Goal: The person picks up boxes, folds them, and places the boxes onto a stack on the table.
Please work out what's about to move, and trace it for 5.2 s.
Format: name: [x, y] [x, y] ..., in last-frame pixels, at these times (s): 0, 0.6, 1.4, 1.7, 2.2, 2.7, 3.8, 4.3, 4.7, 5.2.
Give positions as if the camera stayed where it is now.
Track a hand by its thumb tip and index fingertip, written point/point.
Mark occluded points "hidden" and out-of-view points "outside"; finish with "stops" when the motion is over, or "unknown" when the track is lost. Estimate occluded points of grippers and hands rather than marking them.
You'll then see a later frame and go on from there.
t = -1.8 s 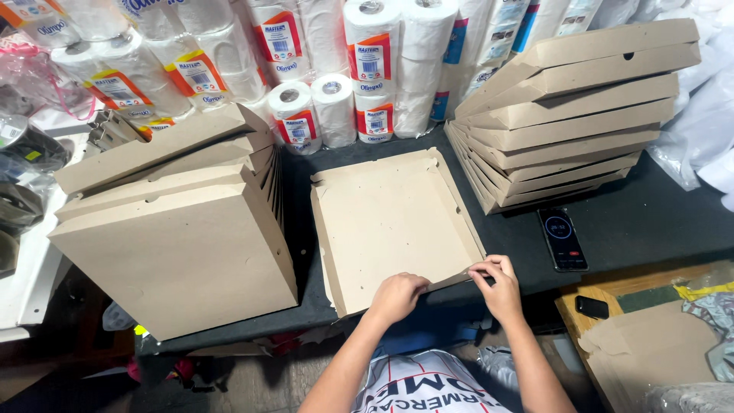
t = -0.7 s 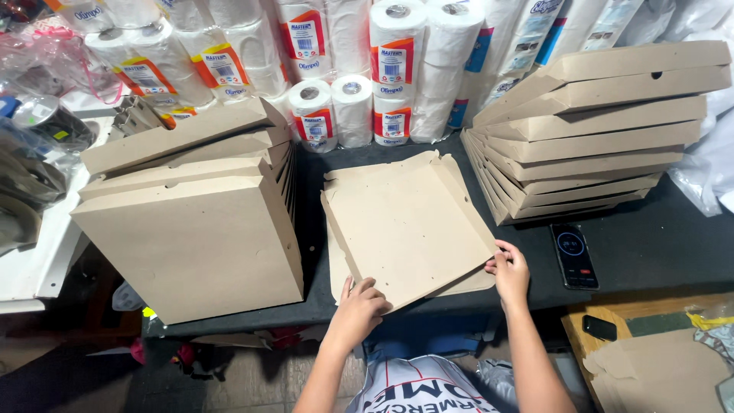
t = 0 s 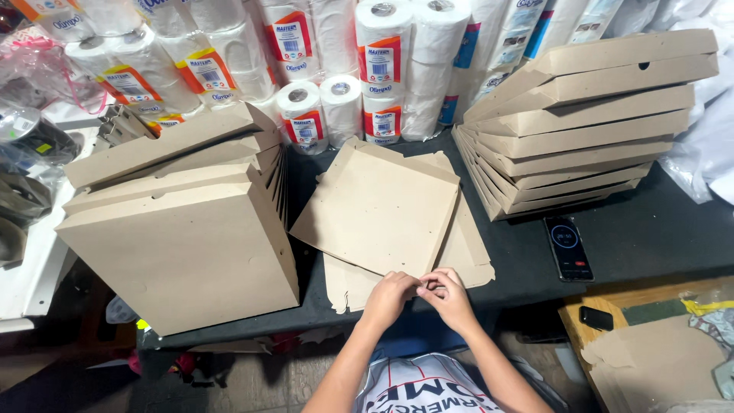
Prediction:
brown cardboard pizza box tray: [378, 210] [382, 209] [411, 217] [407, 222] [390, 223] [395, 222] [397, 218] [398, 219] [398, 220] [390, 228]
left hand: [412, 291]/[419, 288] [415, 280]/[416, 281] [363, 284]/[363, 283] [369, 300]/[376, 299] [414, 310]/[428, 304] [424, 319]/[422, 302] [422, 293]/[434, 294] [426, 292]/[433, 293] [428, 292]/[434, 292] [442, 296]/[445, 297]
right hand: [417, 289]/[421, 278] [423, 280]/[426, 270] [486, 253]/[485, 256] [485, 252]/[494, 237] [429, 298]/[425, 294] [439, 302]/[437, 303] [441, 299]/[438, 296] [448, 304]/[447, 302] [446, 303]/[446, 300] [442, 296]/[448, 289]

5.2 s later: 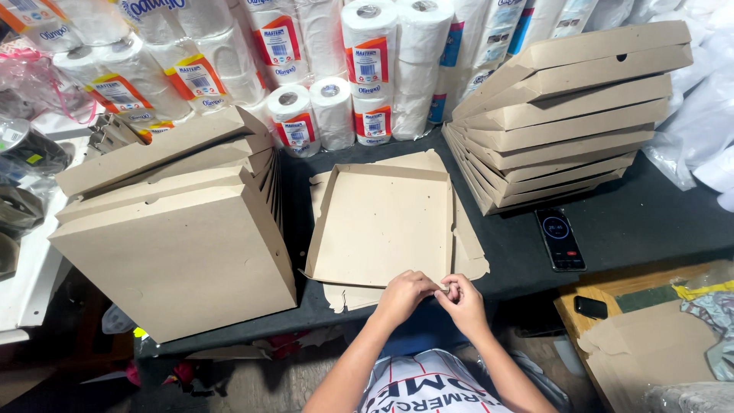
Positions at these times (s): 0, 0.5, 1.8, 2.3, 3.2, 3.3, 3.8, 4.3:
left hand: [437, 291]/[439, 292] [438, 289]/[437, 288] [405, 292]/[405, 287] [375, 312]/[399, 306] [421, 308]/[422, 305] [430, 303]/[422, 301] [418, 296]/[418, 294] [415, 294]/[419, 290]
right hand: [437, 292]/[442, 284] [440, 290]/[442, 281] [464, 272]/[462, 266] [481, 251]/[483, 242] [434, 290]/[434, 282] [426, 300]/[429, 294] [423, 296]/[421, 287] [425, 290]/[425, 281]

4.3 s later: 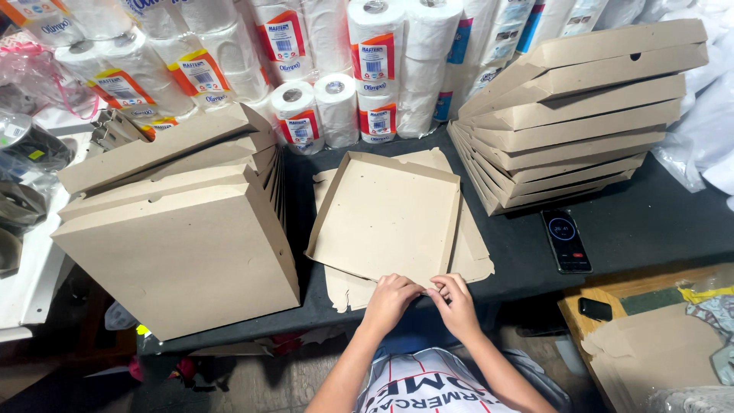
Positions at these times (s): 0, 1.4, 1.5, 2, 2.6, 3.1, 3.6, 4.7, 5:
brown cardboard pizza box tray: [385, 219] [411, 224] [411, 222] [420, 193] [606, 57] outside outside [590, 20] [590, 20]
left hand: [420, 294]/[424, 290] [359, 295]/[362, 297] [359, 296]/[360, 296] [352, 292]/[346, 291] [428, 186]/[410, 171] outside outside [457, 89]/[436, 56] [411, 165]/[395, 144]
right hand: [430, 290]/[430, 281] [496, 235]/[486, 225] [500, 230]/[489, 217] [540, 227]/[523, 178] outside outside outside [601, 75]/[621, 42] [496, 166]/[498, 148]

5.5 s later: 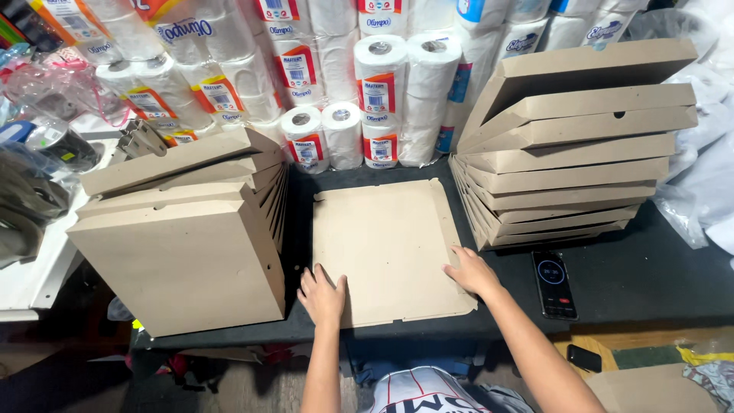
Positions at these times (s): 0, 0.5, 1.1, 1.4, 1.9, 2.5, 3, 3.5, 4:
brown cardboard pizza box tray: [388, 252] [389, 251] [384, 251] [385, 230] [403, 255] [393, 262] [400, 258] stops
left hand: [344, 278]/[318, 265] [341, 279]/[320, 269] [330, 276]/[313, 271] [330, 273]/[308, 257] [343, 281]/[302, 247] [345, 331]/[341, 300] [363, 333]/[359, 325] [359, 317]/[359, 321] [363, 323]/[363, 324]
right hand: [443, 265]/[451, 248] [443, 256]/[455, 245] [432, 270]/[439, 249] [437, 270]/[445, 235] [468, 233]/[475, 210] [470, 308]/[463, 285] [476, 308]/[479, 305] [489, 309]/[485, 305] [473, 303]/[482, 297]

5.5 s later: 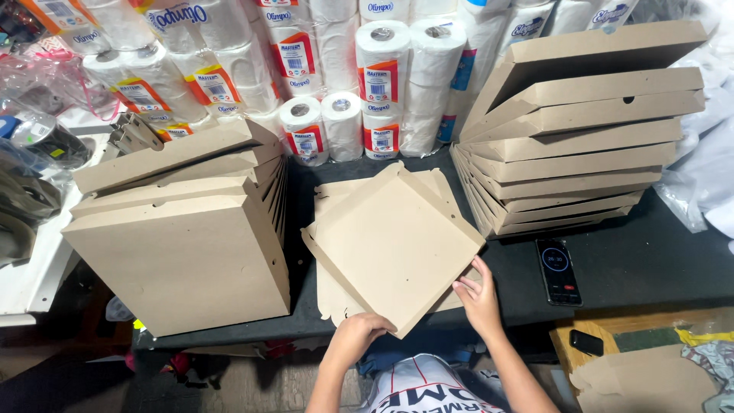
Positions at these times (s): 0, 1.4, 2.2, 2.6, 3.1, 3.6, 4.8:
brown cardboard pizza box tray: [396, 248] [389, 230] [390, 230] [391, 230] [391, 229] [389, 228] [397, 247]
left hand: [386, 333]/[393, 332] [423, 304]/[420, 306] [419, 302]/[426, 304] [420, 305]/[425, 304] [427, 297]/[430, 297] [419, 301]/[425, 293] [399, 334]/[404, 332]
right hand: [457, 284]/[475, 257] [428, 303]/[432, 298] [425, 300]/[424, 297] [439, 299]/[437, 293] [435, 298]/[433, 292] [432, 295]/[429, 289] [467, 267]/[484, 249]

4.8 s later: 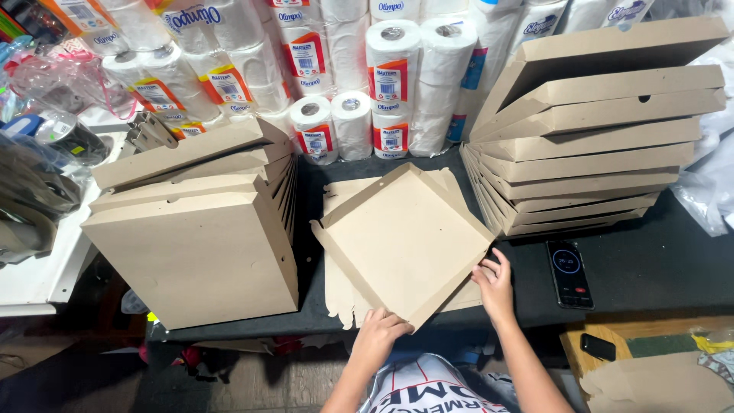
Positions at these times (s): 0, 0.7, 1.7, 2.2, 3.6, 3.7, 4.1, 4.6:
brown cardboard pizza box tray: [406, 245] [391, 233] [396, 232] [403, 240] [402, 235] stops
left hand: [407, 333]/[411, 331] [417, 310]/[414, 310] [421, 304]/[415, 304] [411, 306]/[414, 303] [416, 314]/[421, 304] [418, 312]/[419, 307] [412, 310]/[409, 305] [414, 306]/[410, 307]
right hand: [476, 267]/[493, 248] [427, 312]/[427, 303] [427, 307]/[432, 301] [466, 302]/[460, 301] [431, 314]/[434, 301] [427, 317]/[429, 309] [421, 313]/[425, 306] [419, 311]/[422, 305]

